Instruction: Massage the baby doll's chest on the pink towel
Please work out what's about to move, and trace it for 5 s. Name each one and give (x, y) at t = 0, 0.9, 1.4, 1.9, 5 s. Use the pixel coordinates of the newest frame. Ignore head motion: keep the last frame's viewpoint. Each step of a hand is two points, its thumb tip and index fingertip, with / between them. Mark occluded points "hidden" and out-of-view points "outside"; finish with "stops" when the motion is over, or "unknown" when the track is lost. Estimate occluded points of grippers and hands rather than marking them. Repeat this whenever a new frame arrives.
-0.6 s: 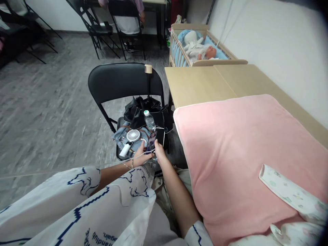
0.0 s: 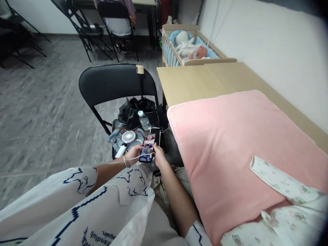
left hand: (146, 147)/(150, 144) (150, 142)/(154, 142) unknown
right hand: (154, 141)/(150, 145) (157, 145)/(154, 145) (162, 164)/(166, 156) (167, 183)/(166, 174) unknown

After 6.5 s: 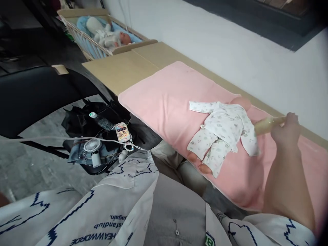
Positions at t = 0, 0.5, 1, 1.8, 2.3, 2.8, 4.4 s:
right hand: (276, 125)/(290, 112) (276, 123)/(285, 114) (283, 118)/(282, 113) (294, 114)/(298, 101) (220, 106)/(252, 84) (233, 109)/(270, 84) (259, 112)/(290, 89)

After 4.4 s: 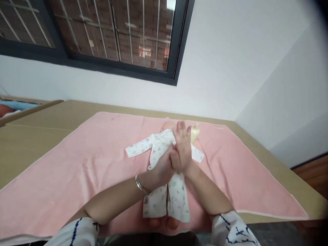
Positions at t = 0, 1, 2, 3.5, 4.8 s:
left hand: (175, 143)/(186, 138) (161, 136)/(163, 132) (168, 138)/(167, 133) (166, 139)/(166, 133) (168, 140)/(169, 137)
right hand: (172, 147)/(174, 126) (169, 138)/(175, 132) (172, 138)/(174, 134) (171, 138)/(171, 134) (173, 137)/(173, 134)

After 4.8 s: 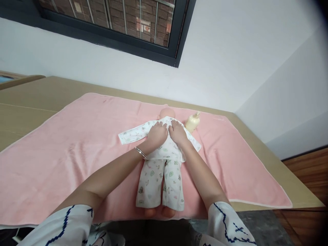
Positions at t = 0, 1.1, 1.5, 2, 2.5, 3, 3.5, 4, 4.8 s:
left hand: (165, 129)/(166, 125) (163, 126)/(162, 121) (163, 126)/(162, 121) (162, 124)/(162, 122) (166, 130)/(165, 128) (163, 128)/(160, 131) (163, 127)/(163, 122) (157, 126)/(160, 122) (157, 127)/(160, 122)
right hand: (170, 125)/(170, 123) (168, 127)/(169, 121) (168, 126)/(169, 121) (167, 128)/(169, 122) (171, 125)/(172, 127) (169, 125)/(169, 121) (168, 127)/(169, 123) (162, 129)/(162, 121) (166, 127)/(170, 114)

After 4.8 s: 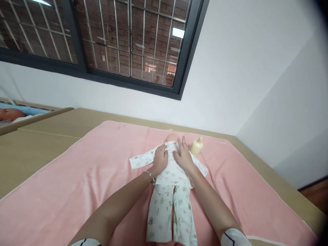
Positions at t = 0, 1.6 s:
left hand: (167, 150)/(169, 146) (179, 143)/(185, 145)
right hand: (175, 151)/(178, 139) (194, 138)/(193, 132)

